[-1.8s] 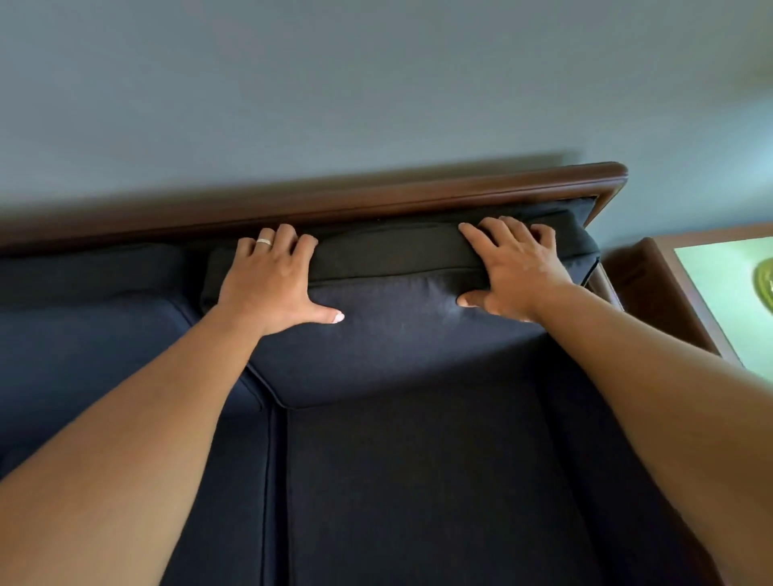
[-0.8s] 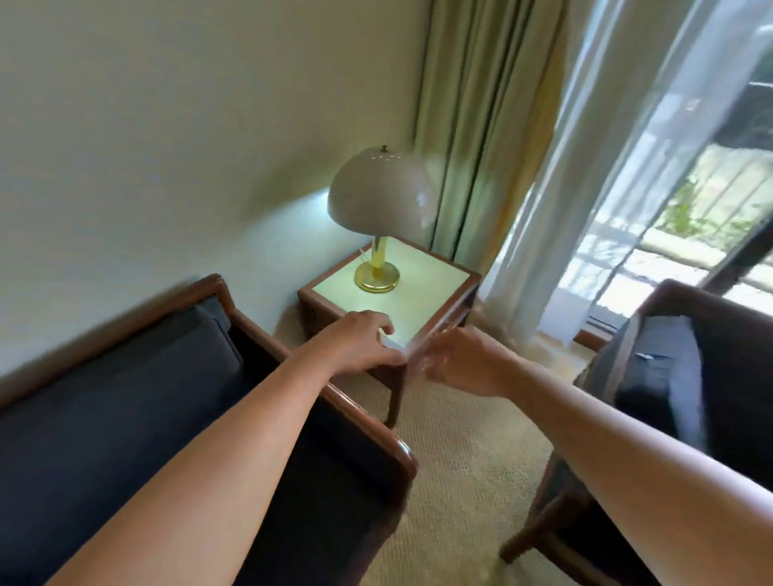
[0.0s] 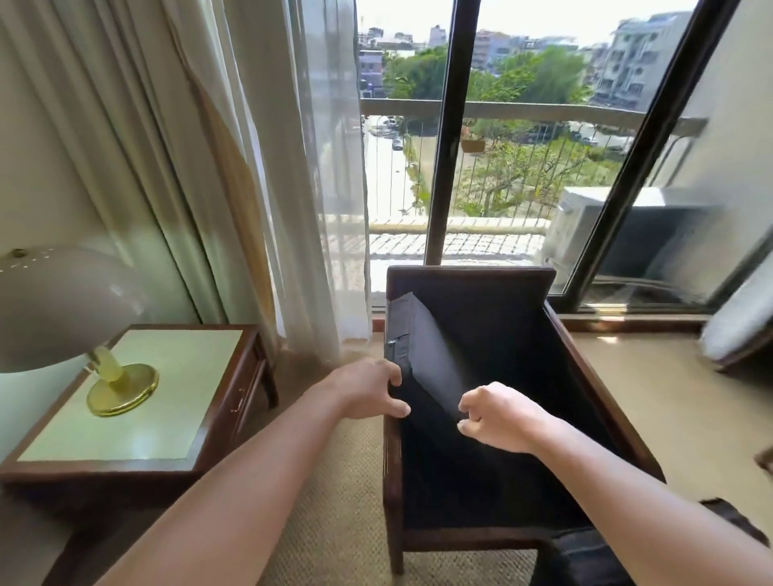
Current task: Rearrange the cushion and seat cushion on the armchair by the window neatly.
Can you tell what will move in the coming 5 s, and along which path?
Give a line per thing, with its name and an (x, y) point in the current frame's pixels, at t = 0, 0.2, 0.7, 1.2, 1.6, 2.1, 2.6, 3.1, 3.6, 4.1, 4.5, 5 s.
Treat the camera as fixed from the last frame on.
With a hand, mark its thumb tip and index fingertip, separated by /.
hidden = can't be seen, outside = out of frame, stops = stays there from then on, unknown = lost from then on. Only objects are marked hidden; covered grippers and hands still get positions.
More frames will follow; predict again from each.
dark back cushion: (432, 375) (432, 375) (432, 375) (432, 375) (432, 368) (462, 355) (489, 378) (502, 375) (498, 364) (503, 364) (485, 365) (494, 323)
left hand: (409, 408)/(399, 383) (376, 373)/(370, 354) (387, 336)/(379, 331) (416, 324)/(393, 331) (430, 345)/(391, 358) (448, 346)/(425, 336) (452, 347)/(473, 323) (454, 345)/(472, 319) (482, 352)/(494, 314) (476, 350)/(484, 321) (448, 346)/(459, 320) (440, 310)/(443, 292)
right hand: (461, 425)/(464, 420) (447, 391)/(456, 394) (447, 362)/(449, 366) (441, 320)/(429, 316) (417, 332)/(392, 318) (459, 325)/(433, 299) (510, 368)/(515, 328) (544, 365)/(548, 338) (526, 353)/(529, 326) (547, 369)/(573, 331) (530, 400)/(545, 373) (535, 333)/(541, 319)

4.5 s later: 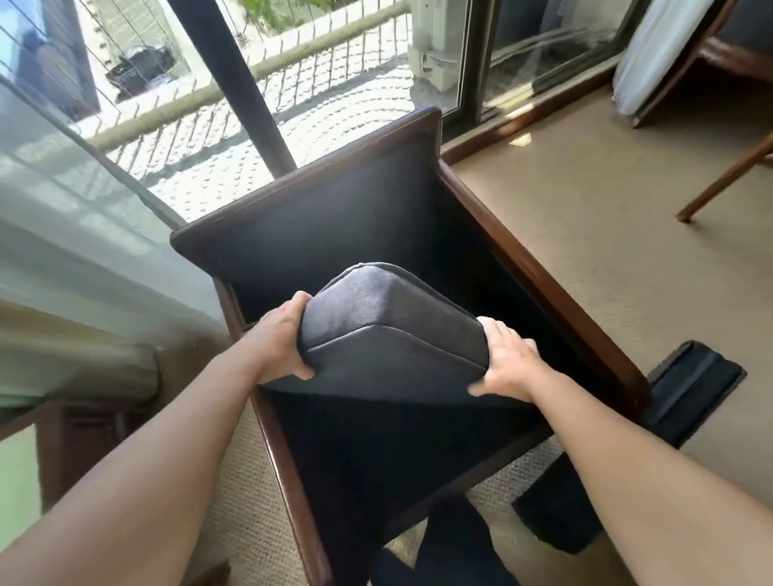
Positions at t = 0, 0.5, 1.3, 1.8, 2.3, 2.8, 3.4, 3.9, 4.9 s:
dark back cushion: (386, 356) (373, 302) (393, 308) (406, 329) (393, 313) (367, 269) (364, 272) (376, 299) (376, 299)
left hand: (313, 380)/(313, 318) (264, 336)/(260, 284) (295, 372)/(270, 344) (327, 380)/(258, 331) (340, 338)/(318, 301) (317, 289)/(296, 260) (321, 295)/(296, 250) (369, 335)/(360, 311) (626, 509)/(597, 478)
right hand: (467, 389)/(474, 320) (440, 298)/(442, 261) (400, 299)/(387, 271) (418, 321)/(388, 267) (422, 289)/(398, 253) (392, 242)/(370, 210) (392, 251)/(369, 210) (456, 311)/(447, 283) (699, 458)/(680, 428)

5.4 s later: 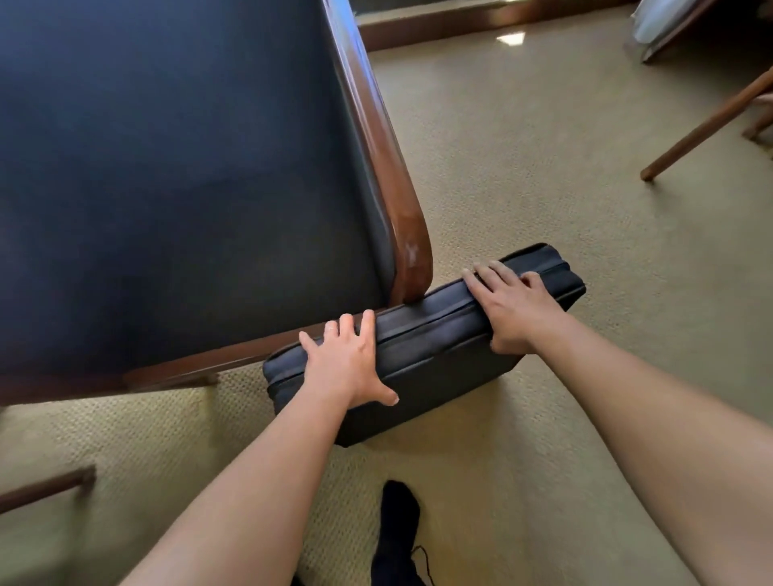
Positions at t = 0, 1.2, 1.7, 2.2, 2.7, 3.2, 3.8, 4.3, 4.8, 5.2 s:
dark square seat cushion: (425, 350) (256, 392) (197, 310) (259, 338) (270, 333) (251, 317) (250, 315) (241, 272) (243, 267) (242, 276)
left hand: (397, 398)/(368, 310) (86, 468)/(96, 384) outside/(9, 199) (144, 201)/(160, 190) (194, 301)/(191, 257) (235, 434)/(213, 372) (217, 481)/(211, 399) (208, 413)/(206, 337) (213, 417)/(210, 338) (196, 377)/(194, 347)
right hand: (492, 334)/(468, 264) (259, 396)/(257, 355) (175, 196)/(169, 165) (226, 193)/(234, 176) (264, 291)/(261, 252) (288, 435)/(277, 364) (312, 457)/(278, 384) (299, 391)/(267, 323) (308, 388)/(270, 320) (279, 361)/(269, 316)

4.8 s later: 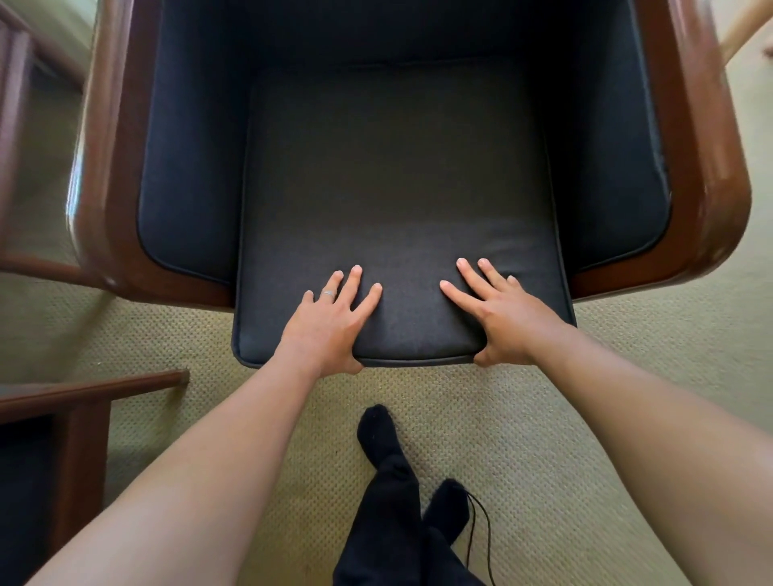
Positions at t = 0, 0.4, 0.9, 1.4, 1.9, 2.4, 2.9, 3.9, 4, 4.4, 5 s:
dark back cushion: (386, 27) (386, 27) (386, 27) (386, 27) outside outside outside outside outside outside (372, 64)
dark square seat cushion: (399, 208) (402, 223) stops
left hand: (365, 364)/(376, 280) (372, 322)/(361, 287) (349, 120)/(340, 99) outside outside outside outside outside outside outside (332, 106)/(330, 66)
right hand: (471, 359)/(444, 275) (463, 325)/(446, 271) (447, 102)/(450, 79) outside outside outside outside outside outside outside (437, 111)/(434, 77)

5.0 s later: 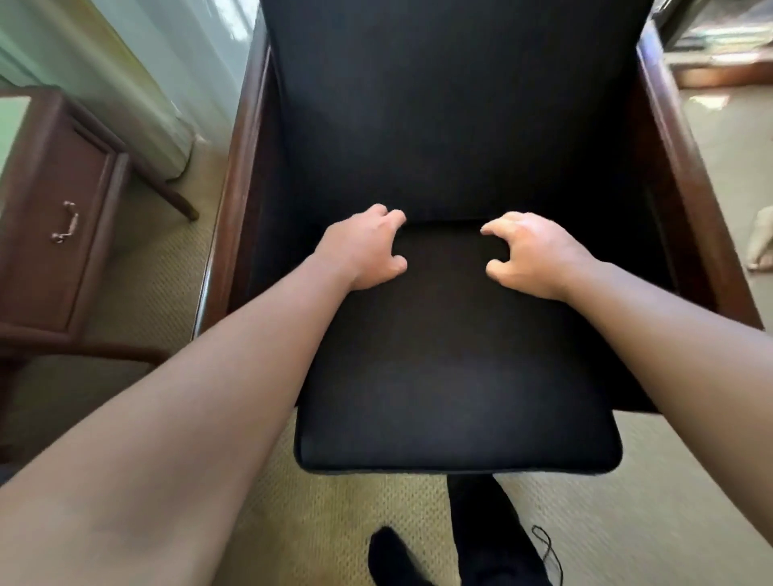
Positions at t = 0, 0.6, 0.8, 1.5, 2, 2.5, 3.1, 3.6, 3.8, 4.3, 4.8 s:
dark back cushion: (453, 97) (453, 97) (453, 97) (453, 97) (453, 97) (453, 97) (453, 97) (453, 97) (453, 97) outside outside
dark square seat cushion: (453, 344) (446, 323) (447, 319) (443, 318) (436, 277) (436, 288) stops
left hand: (401, 258)/(398, 222) (424, 475)/(415, 389) (417, 486)/(414, 390) (410, 461)/(414, 381) (404, 397)/(412, 321) (413, 393)/(409, 343) (396, 220)/(374, 183) outside outside outside outside
right hand: (488, 263)/(484, 231) (486, 478)/(487, 393) (490, 476)/(489, 395) (488, 465)/(489, 388) (487, 398)/(477, 326) (499, 394)/(486, 337) (560, 218)/(559, 185) outside outside outside outside

